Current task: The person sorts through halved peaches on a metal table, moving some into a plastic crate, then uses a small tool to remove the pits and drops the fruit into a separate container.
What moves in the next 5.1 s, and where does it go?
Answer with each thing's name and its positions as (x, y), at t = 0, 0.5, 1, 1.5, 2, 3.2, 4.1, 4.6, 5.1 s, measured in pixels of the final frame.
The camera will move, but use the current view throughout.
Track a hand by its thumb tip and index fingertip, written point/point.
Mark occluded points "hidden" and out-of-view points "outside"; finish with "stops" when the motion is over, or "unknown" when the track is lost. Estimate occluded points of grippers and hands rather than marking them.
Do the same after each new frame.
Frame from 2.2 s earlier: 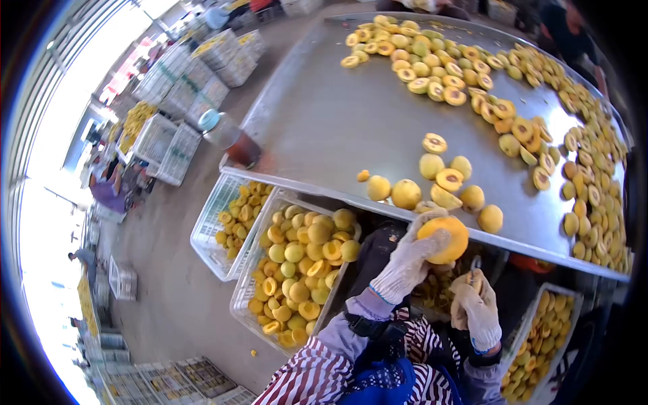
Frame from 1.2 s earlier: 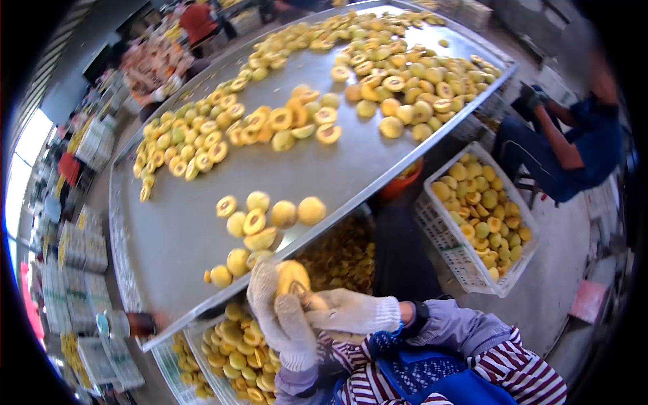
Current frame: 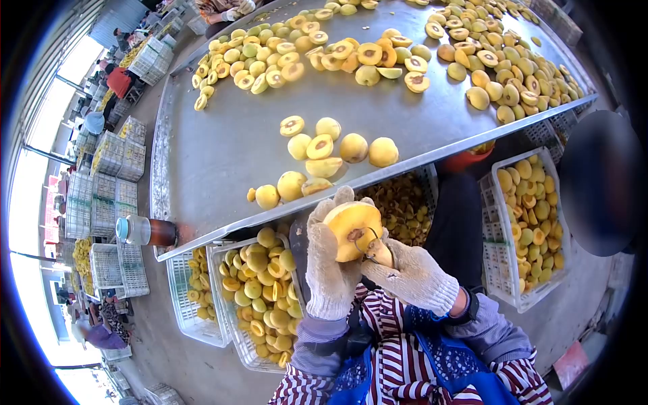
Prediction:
metal loop pitting tool with wooden handle: (377, 249) (380, 247) (374, 245) (360, 265) (351, 255) (345, 243) (380, 228) (366, 246) (375, 241)
large yellow peach half: (352, 230) (358, 225) (353, 229) (344, 228) (179, 285) hidden hidden hidden hidden
small yellow peach half: (267, 196) (267, 196) (267, 196) (267, 196) (267, 196) (323, 227) (341, 223) (350, 228) (363, 225)
left hand: (318, 231)/(333, 198) (344, 237)/(333, 193) (330, 253)/(324, 202) (307, 218)/(329, 197) (189, 289)/(202, 278) (277, 196)/(338, 200) (331, 210)/(344, 191) (326, 228)/(331, 195) (344, 214)/(358, 189)
right hand: (363, 271)/(369, 252) (367, 275)/(363, 283) (357, 269)/(359, 264) (347, 286)/(352, 285) (343, 274)/(353, 284) (333, 263)/(348, 246) (364, 250)/(367, 234) (354, 267)/(354, 254) (365, 261)/(365, 266)

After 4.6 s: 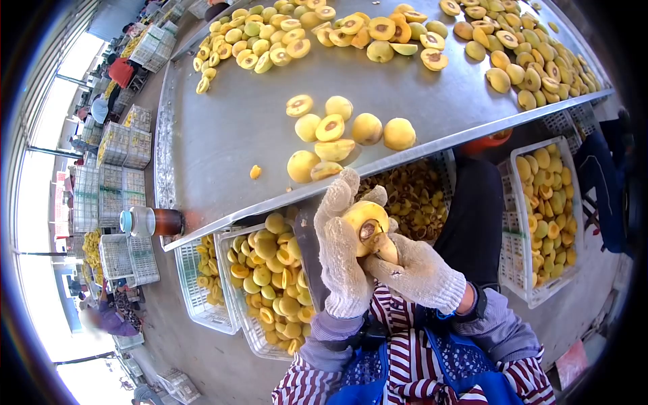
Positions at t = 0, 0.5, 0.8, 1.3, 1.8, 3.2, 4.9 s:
metal loop pitting tool with wooden handle: (382, 243) (392, 239) (401, 232) (398, 237) (382, 250) (394, 253) hidden
small yellow peach half: (364, 226) (379, 222) (377, 219) (367, 231) (358, 230) (388, 225) hidden
left hand: (337, 229)/(343, 187) (359, 214)/(375, 180) (368, 220)/(377, 187) (375, 237)/(364, 199) (323, 223)/(343, 196) (380, 257)/(377, 194) unknown
right hand: (368, 267)/(368, 250) (381, 264)/(381, 267) (388, 253)/(388, 259) (383, 261)/(382, 259) (370, 275)/(373, 251) (376, 281)/(379, 295) unknown

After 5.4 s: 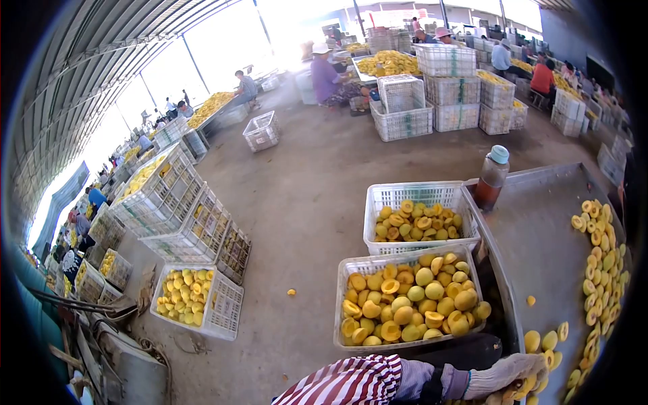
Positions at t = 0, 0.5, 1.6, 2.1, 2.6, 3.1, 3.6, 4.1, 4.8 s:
round yellow peach half: (532, 341) (532, 341) (532, 381) (528, 398) (520, 400) outside outside hidden hidden
blemished yellow peach half: (528, 364) (528, 364) (528, 364) (528, 364) (528, 364) (528, 364) (528, 364) (528, 364) (533, 393)
left hand: (537, 360)/(536, 371) (492, 318)/(494, 308) (548, 377)/(545, 376) (542, 400)/(544, 392) (546, 385)/(535, 394) outside/(550, 399) unknown
right hand: (504, 402)/outside outside outside outside outside outside outside outside outside

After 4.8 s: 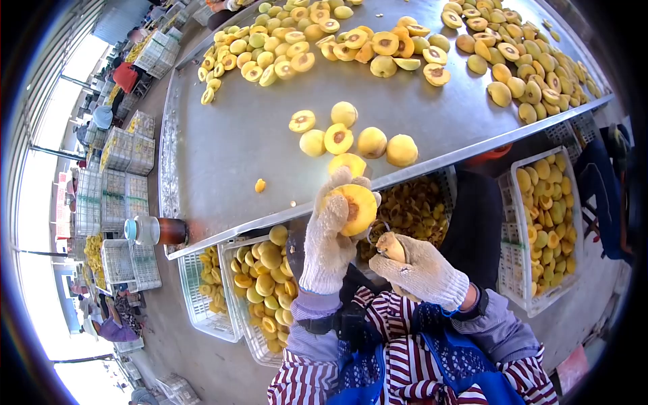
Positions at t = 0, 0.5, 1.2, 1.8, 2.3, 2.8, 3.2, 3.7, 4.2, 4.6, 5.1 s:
metal loop pitting tool with wooden handle: (388, 245) (387, 254) (405, 258) (415, 255) (410, 260) (415, 266) (420, 264) (412, 267) (388, 290) (442, 237) (403, 266)
blemished yellow peach half: (354, 210) (383, 233) (404, 229) (408, 231) (411, 233) (413, 238) (415, 241) (417, 246) (397, 244) (393, 270) (376, 256)
left hand: (329, 196)/(346, 175) (354, 231)/(372, 198) (392, 229)/(394, 199) (415, 217)/(418, 198) (398, 229)/(398, 207) (418, 236)/(418, 213) (420, 228)/(423, 209) (408, 220)/(415, 212) (363, 209)/(394, 194) (397, 263)/(392, 224) (341, 243)/(361, 215)
right hand: (371, 265)/(373, 261) (370, 278)/(370, 274) (384, 283)/(384, 290) (399, 279)/(398, 290) (396, 283)/(402, 300) (396, 286)/(400, 301) (406, 283)/(410, 300) (397, 289)/(405, 307) (378, 317)/(387, 319) (414, 261)/(407, 258) (385, 287)/(385, 278)

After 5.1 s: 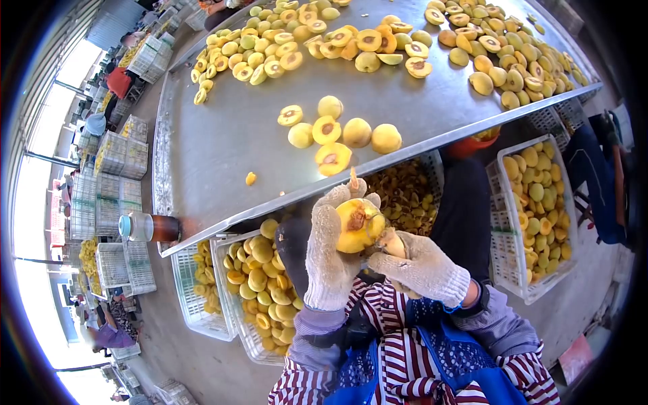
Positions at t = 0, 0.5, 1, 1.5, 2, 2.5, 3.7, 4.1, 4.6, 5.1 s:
metal loop pitting tool with wooden handle: (388, 239) (382, 247) (402, 256) (400, 282) (362, 241) (380, 208) (391, 230) (388, 226) (422, 197) (403, 214)
blemished yellow peach half: (358, 225) (377, 232) (404, 231) (370, 212) hidden hidden hidden hidden hidden hidden
large unevenly cut peach half: (333, 158) (333, 158) (333, 158) (333, 158) (333, 158) (342, 153) (357, 204) (364, 209) (382, 214) (376, 218)
left hand: (324, 212)/(344, 190) (348, 219)/(365, 195) (393, 226)/(396, 200) (332, 186)/(369, 176) (291, 210)/(279, 200) (343, 139)/(336, 130) (342, 202)/(348, 174) (338, 208)/(346, 179) (385, 221)/(371, 188) (390, 220)/(364, 189)
right hand: (371, 260)/(372, 254) (368, 272)/(368, 277) (390, 281)/(397, 298) (389, 303)/(386, 305) (354, 264)/(355, 256) (368, 229)/(368, 223) (374, 248)/(380, 238) (376, 247)/(379, 239) (398, 218)/(408, 195) (382, 240)/(382, 220)

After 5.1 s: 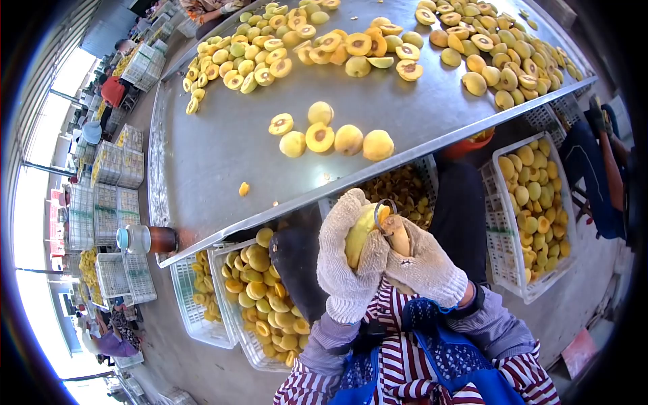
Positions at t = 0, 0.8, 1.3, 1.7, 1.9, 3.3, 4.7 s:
metal loop pitting tool with wooden handle: (393, 227) (381, 247) (397, 246) (410, 242) (400, 229) (403, 261) (361, 263)
large unevenly cut peach half: (364, 233) (360, 228) (378, 219) (390, 203) (382, 202) (396, 228) hidden
left hand: (379, 234)/(352, 204) (342, 247)/(336, 200) (400, 261)/(381, 221) (405, 251)/(399, 216) (383, 213)/(373, 179) (411, 242)/(412, 195) (270, 327)/(260, 321)
right hand: (372, 254)/(372, 232) (363, 275)/(360, 273) (386, 277)/(388, 288) (398, 266)/(398, 281) (385, 251)/(388, 266) (411, 272)/(408, 290) (362, 287)/(369, 296)

